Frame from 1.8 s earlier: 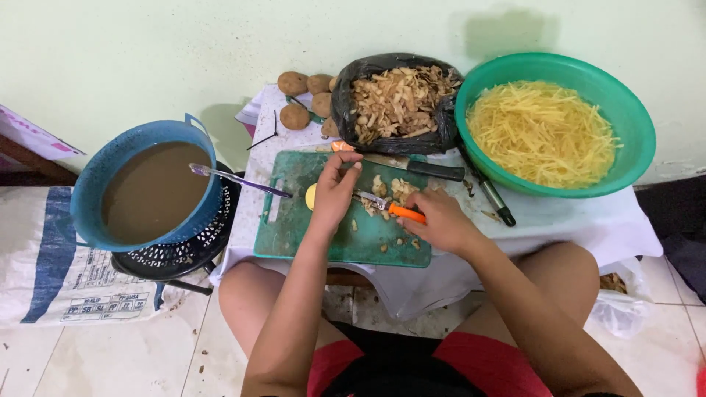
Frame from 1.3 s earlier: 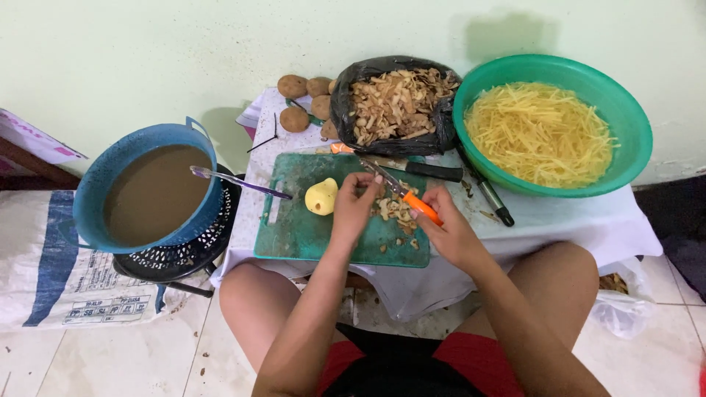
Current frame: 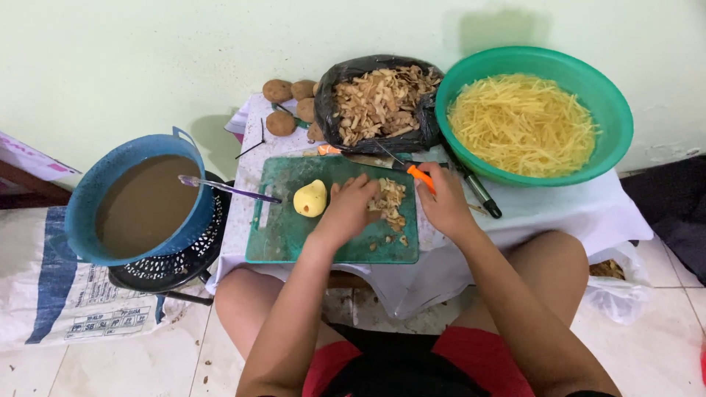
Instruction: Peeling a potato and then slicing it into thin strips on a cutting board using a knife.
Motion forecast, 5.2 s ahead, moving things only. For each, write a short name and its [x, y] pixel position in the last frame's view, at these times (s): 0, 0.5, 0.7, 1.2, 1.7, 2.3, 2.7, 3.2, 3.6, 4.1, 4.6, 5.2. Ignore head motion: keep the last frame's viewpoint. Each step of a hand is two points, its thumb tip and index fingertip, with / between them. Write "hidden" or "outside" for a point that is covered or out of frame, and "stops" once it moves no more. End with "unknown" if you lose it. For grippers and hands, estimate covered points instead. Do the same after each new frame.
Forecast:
orange-handled peeler: [409, 168] [394, 163] [387, 169] stops
bunch of potato peel scraps: [388, 202] [385, 203] [385, 203] [385, 203] [385, 203] [385, 203] [377, 204] [374, 217] [372, 227] [355, 237] [368, 235] [375, 233]
left hand: [383, 216]/[375, 202] [340, 100]/[356, 96] [329, 71]/[355, 63] [364, 96]/[407, 90] [325, 154]/[355, 144] [348, 174]/[355, 168] [349, 190]/[357, 186] [331, 185]/[341, 181] [319, 184]/[330, 180] [318, 187]/[328, 184] [337, 193]/[346, 190] [333, 195]/[356, 193]
right hand: [421, 180]/[419, 168] [391, 167]/[395, 153] [374, 209]/[317, 217] [414, 152]/[349, 153] [469, 56]/[406, 69] [407, 187]/[392, 180] [385, 191]/[384, 176] [358, 220]/[346, 219] [369, 196]/[360, 183] [354, 228]/[346, 230] [375, 234]/[374, 231] [370, 237]/[365, 209]

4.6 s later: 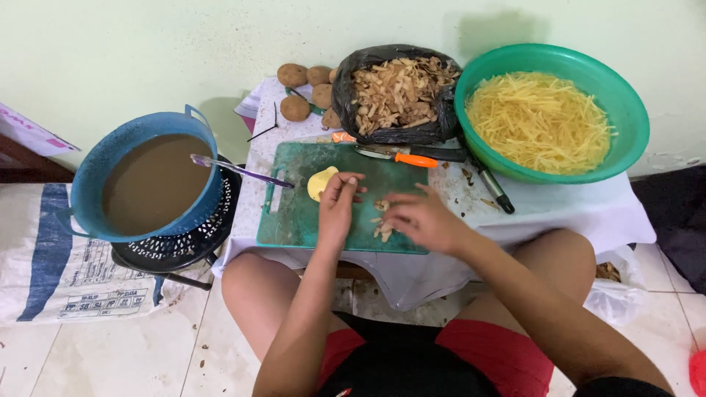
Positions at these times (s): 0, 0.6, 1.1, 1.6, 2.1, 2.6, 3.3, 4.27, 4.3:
black plastic bag of peels: [396, 95] [396, 95] [396, 95] [396, 95] [396, 95] [396, 100] [399, 79] stops
bunch of potato peel scraps: [384, 224] [391, 222] [393, 219] [403, 204] [395, 56] hidden hidden hidden hidden
left hand: [352, 181]/[362, 179] [348, 183]/[371, 183] [345, 187]/[367, 186] [342, 187]/[367, 187] [366, 187]/[377, 186] [358, 71]/[359, 65] [352, 1]/outside [331, 24]/[336, 19] [330, 23]/[335, 18]
right hand: [390, 224]/[388, 221] [384, 227]/[380, 199] [392, 242]/[387, 219] [394, 218]/[392, 208] [385, 75]/[386, 62] [387, 55]/[378, 56] [380, 83]/[374, 77] [464, 89]/[466, 80] [468, 87]/[471, 76]

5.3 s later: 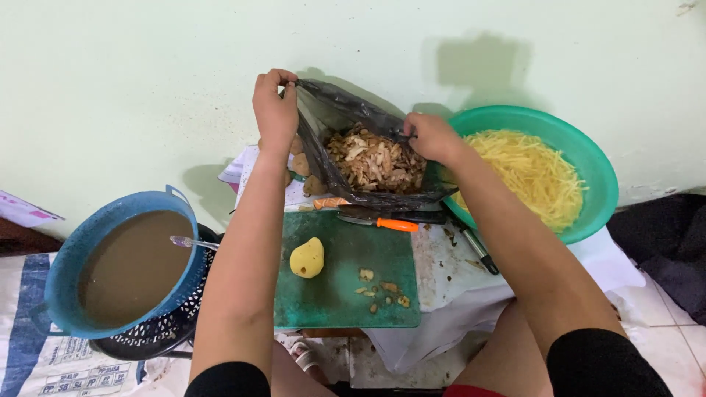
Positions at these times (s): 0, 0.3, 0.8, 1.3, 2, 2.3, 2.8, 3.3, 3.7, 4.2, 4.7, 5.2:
small bunch of potato peel scraps: [382, 290] [382, 290] [382, 290] [382, 290] [382, 290] [374, 290] [366, 287] [372, 284] [377, 282] [370, 284] [368, 282] [380, 266]
left hand: [291, 87]/[295, 80] [293, 85]/[298, 79] [315, 99]/[307, 71] [327, 193]/[319, 178] [346, 292]/[346, 275] [369, 302]/[368, 282] [343, 273]/[346, 267] [341, 275]/[342, 269] stops
right hand: [417, 143]/[410, 131] [415, 135]/[405, 144] [410, 138]/[415, 109] [374, 262]/[370, 253] [398, 280]/[389, 274] [390, 294]/[379, 288] [359, 301]/[367, 271] [365, 284]/[365, 271] [377, 281]/[377, 274] [371, 292]/[374, 282] [359, 295]/[365, 274] [375, 269]/[372, 258]

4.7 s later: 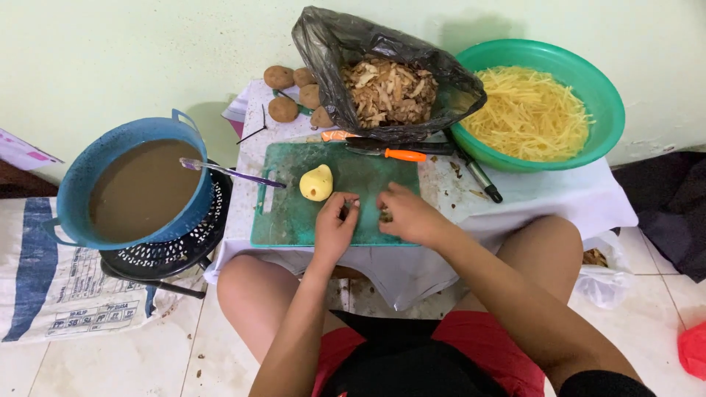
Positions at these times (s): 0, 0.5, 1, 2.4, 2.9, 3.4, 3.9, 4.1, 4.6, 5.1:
peeled potato: [317, 183] [317, 183] [317, 183] [317, 183] [317, 188] [347, 204] [371, 209] [374, 197] [369, 192] [362, 188]
small bunch of potato peel scraps: [386, 215] [398, 199] [403, 199] [418, 98] hidden hidden hidden hidden hidden hidden
left hand: [356, 204]/[358, 201] [357, 206]/[359, 202] [359, 207]/[363, 203] [361, 211]/[364, 207] [286, 193]/[280, 186] [331, 188]/[344, 185] [365, 190]/[375, 186] [359, 184]/[374, 176] [384, 202]/[368, 177] [382, 202]/[355, 167]
right hand: [378, 226]/[383, 209] [393, 202]/[390, 193] [400, 197]/[398, 191] [413, 99]/[413, 94] [316, 215]/[305, 174] [342, 226]/[340, 174] [377, 206]/[371, 179] [393, 181]/[385, 166] [415, 175]/[413, 160] [399, 164]/[394, 151]

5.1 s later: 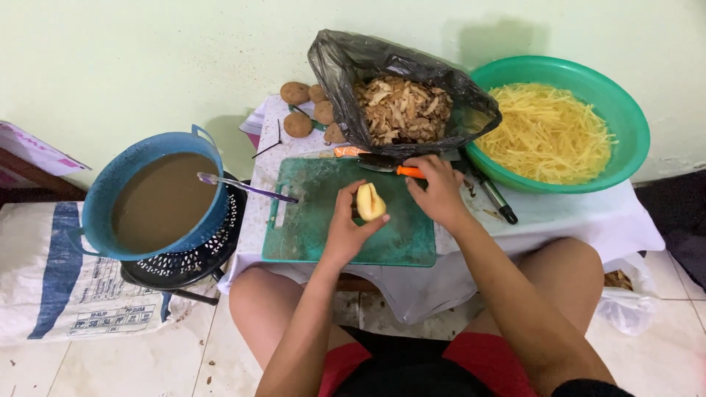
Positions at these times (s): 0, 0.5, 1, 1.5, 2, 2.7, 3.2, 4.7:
black-handled kitchen knife: [395, 161] [395, 161] [395, 161] [416, 162] [410, 157] [416, 210] [426, 213] [397, 208]
peeled potato: [371, 203] [389, 205] [405, 211] [387, 208] [382, 213] [384, 211] [386, 211] [375, 204]
left hand: [390, 217]/[365, 182] [403, 224]/[389, 184] [420, 233]/[406, 190] [397, 226]/[387, 186] [377, 229]/[389, 199] [382, 226]/[383, 195] [397, 226]/[379, 199] [386, 219]/[365, 197]
right hand: [410, 179]/[405, 165] [389, 218]/[397, 191] [412, 212]/[416, 199] [450, 179]/[443, 157] [446, 183]/[443, 163] [431, 236]/[425, 241] [440, 234]/[430, 234] [415, 227]/[412, 219]

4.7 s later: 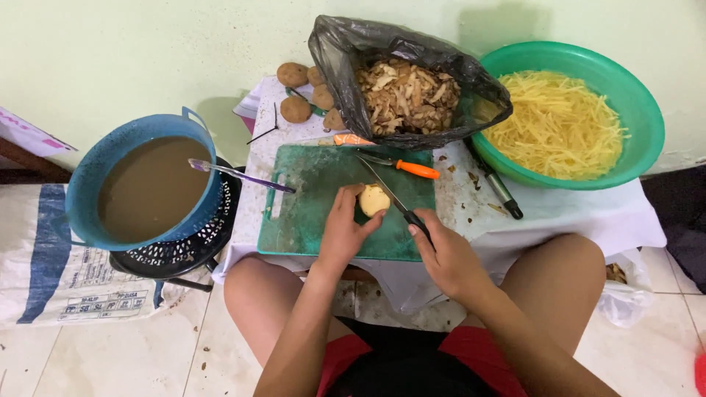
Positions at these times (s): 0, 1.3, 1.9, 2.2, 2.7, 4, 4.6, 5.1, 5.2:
black-handled kitchen knife: [398, 205] [379, 215] [381, 219] [381, 219] [385, 219] [378, 207] [386, 218] stops
peeled potato: [374, 200] [367, 207] [367, 207] [367, 207] [367, 207] [349, 207] [389, 203] [345, 205] [335, 204]
left hand: [385, 215]/[364, 192] [382, 72]/[363, 40] [407, 146]/[394, 143] [405, 143]/[395, 147] [377, 177]/[370, 163] [350, 218]/[348, 195] [392, 229]/[385, 186] [325, 188]/[344, 186] [317, 187]/[339, 183]
right hand: [416, 225]/[413, 217] [393, 246]/[394, 226] [395, 239]/[394, 224] [398, 238]/[396, 223] [402, 240]/[402, 229] [394, 235]/[397, 210] [395, 197]/[387, 182] [364, 193]/[360, 184] [396, 170]/[389, 154]

